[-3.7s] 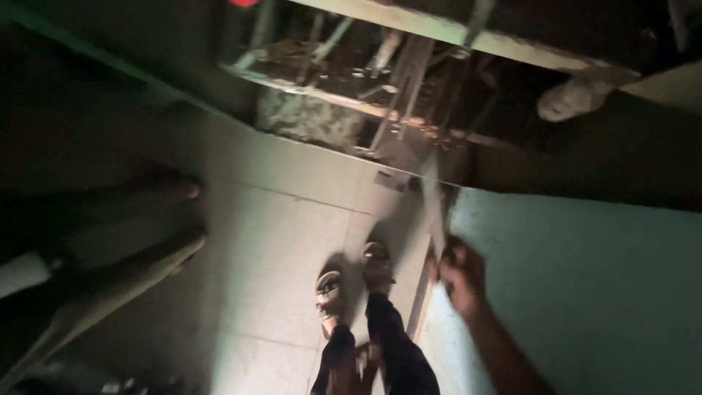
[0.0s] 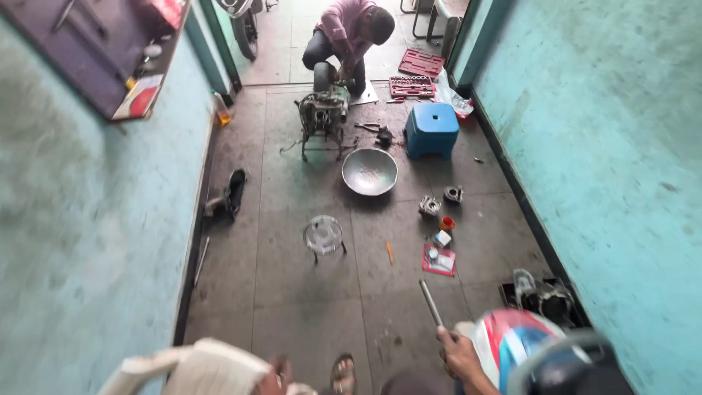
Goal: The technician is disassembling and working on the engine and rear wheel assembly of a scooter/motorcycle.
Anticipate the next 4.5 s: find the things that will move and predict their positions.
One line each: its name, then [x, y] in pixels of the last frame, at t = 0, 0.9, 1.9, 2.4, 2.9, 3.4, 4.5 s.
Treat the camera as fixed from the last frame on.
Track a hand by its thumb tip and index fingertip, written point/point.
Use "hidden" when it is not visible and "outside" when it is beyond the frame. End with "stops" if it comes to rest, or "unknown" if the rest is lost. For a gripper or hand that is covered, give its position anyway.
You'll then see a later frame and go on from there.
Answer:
long steel rod: [433, 309] [425, 85] [396, 46] [380, 58] [356, 85] [351, 86] [352, 91]
left hand: [284, 365]/[282, 362] [326, 187]/[319, 192] [358, 133]/[353, 138] [374, 55]/[370, 62] [352, 75]/[355, 82] [346, 81]/[348, 86] [361, 85]/[360, 84]
right hand: [441, 328]/[436, 336] [434, 90]/[434, 95] [408, 44]/[410, 47] [392, 54]/[391, 58] [365, 81]/[369, 84] stops

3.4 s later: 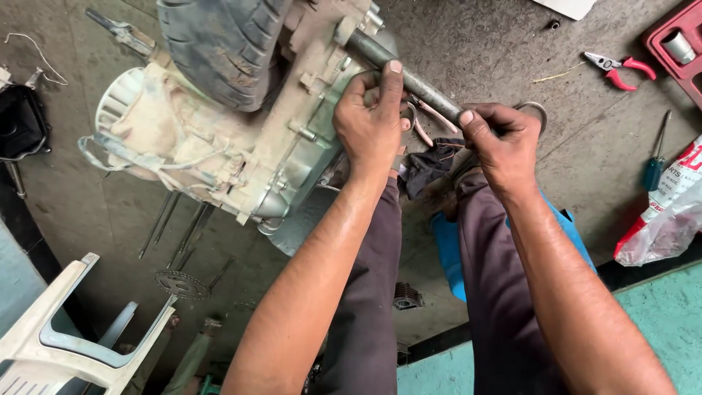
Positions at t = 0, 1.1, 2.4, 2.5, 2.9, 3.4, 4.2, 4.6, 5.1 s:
long steel rod: [415, 84] [412, 82] [418, 87] [417, 92] [421, 100] [413, 100] [419, 100] [426, 98] [419, 97]
steel-handled hammer: hidden outside outside [622, 312] [510, 244] [493, 245] [529, 264] [533, 273] [524, 254]
left hand: [397, 67]/[396, 78] [466, 103]/[478, 78] [453, 131]/[451, 125] [453, 134]/[450, 125] [448, 133]/[444, 125] [448, 133]/[442, 127] [451, 134]/[447, 124] [457, 132]/[451, 115] [445, 136]/[439, 123]
right hand: [465, 114]/[462, 114] [483, 120]/[481, 123] [692, 279]/outside [638, 274]/[645, 263] [526, 223]/[512, 212] [519, 223]/[496, 221] [558, 247]/[530, 249] [571, 251]/[539, 256] [563, 227]/[530, 227]

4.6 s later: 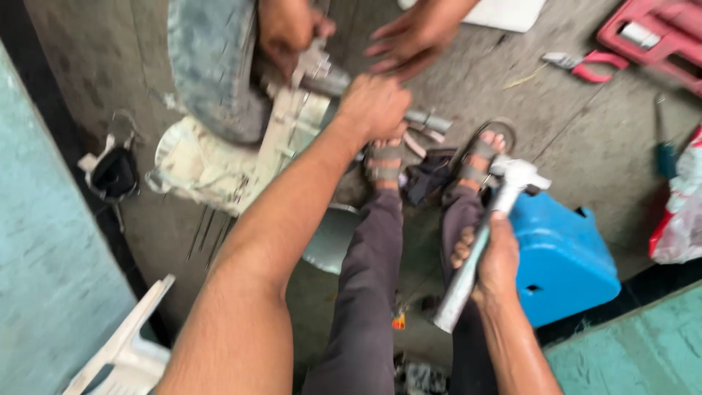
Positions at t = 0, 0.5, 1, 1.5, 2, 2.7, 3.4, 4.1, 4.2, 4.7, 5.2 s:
steel-handled hammer: [483, 236] [469, 218] [439, 213] [451, 216] [490, 212] [472, 222] [500, 225] [527, 239] [461, 225] [528, 246] [467, 219]
right hand: [505, 211]/[484, 219] [491, 189]/[466, 193] [467, 190]/[441, 196] [492, 196]/[461, 199] [514, 194]/[478, 195] [509, 207]/[473, 206] [535, 212]/[501, 212] [564, 236]/[525, 225] [502, 202]/[471, 207] [565, 233]/[529, 228] [496, 194]/[464, 199]

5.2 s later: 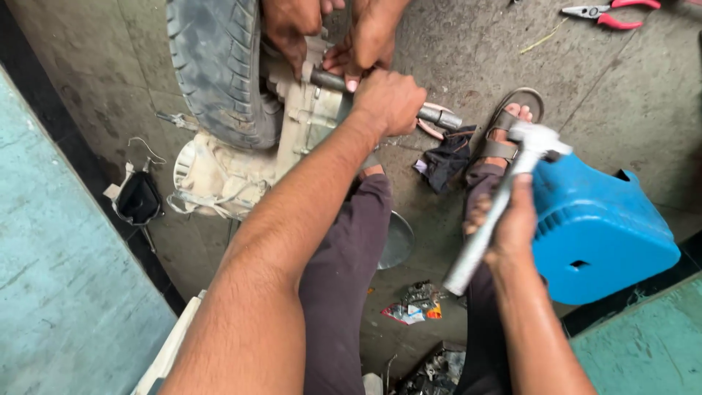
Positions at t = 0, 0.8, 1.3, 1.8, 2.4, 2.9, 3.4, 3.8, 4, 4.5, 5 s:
steel-handled hammer: [499, 206] [480, 199] [469, 208] [460, 204] [493, 199] [503, 200] [523, 203] [464, 208] [543, 208] [464, 205] [458, 200]
right hand: [528, 176]/[493, 185] [506, 167]/[473, 181] [494, 167]/[462, 184] [497, 170]/[461, 187] [486, 177]/[488, 182] [490, 178]/[495, 187] [505, 181]/[504, 187] [452, 191]/[455, 186] [529, 178]/[529, 183] [448, 199]/[455, 192] [446, 188]/[453, 186]

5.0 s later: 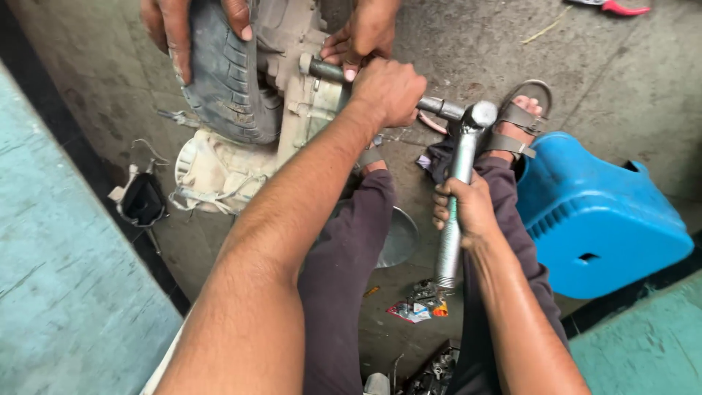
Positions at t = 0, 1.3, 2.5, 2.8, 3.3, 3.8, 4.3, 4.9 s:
long steel rod: [375, 88] [425, 193] [437, 140] [405, 86] [395, 84] [386, 89] [380, 90] [375, 88]
steel-handled hammer: [460, 194] [471, 197] [495, 178] [495, 177] [480, 180] [495, 188] [494, 205] [468, 200]
chrome socket: [452, 112] [443, 169] [522, 150] [489, 97] [477, 98] [461, 112] [453, 115] [452, 113]
left hand: [407, 104]/[403, 99] [445, 193]/[430, 190] [476, 143]/[469, 136] [446, 95]/[441, 91] [433, 93]/[428, 92] [420, 108]/[409, 106] [415, 111]/[409, 107] [410, 112]/[402, 109]
right hand: [448, 182]/[454, 180] [457, 182]/[457, 176] [491, 152]/[489, 160] [487, 149]/[489, 160] [471, 150]/[471, 155] [480, 171]/[488, 166] [476, 195]/[490, 187] [493, 164]/[468, 176]

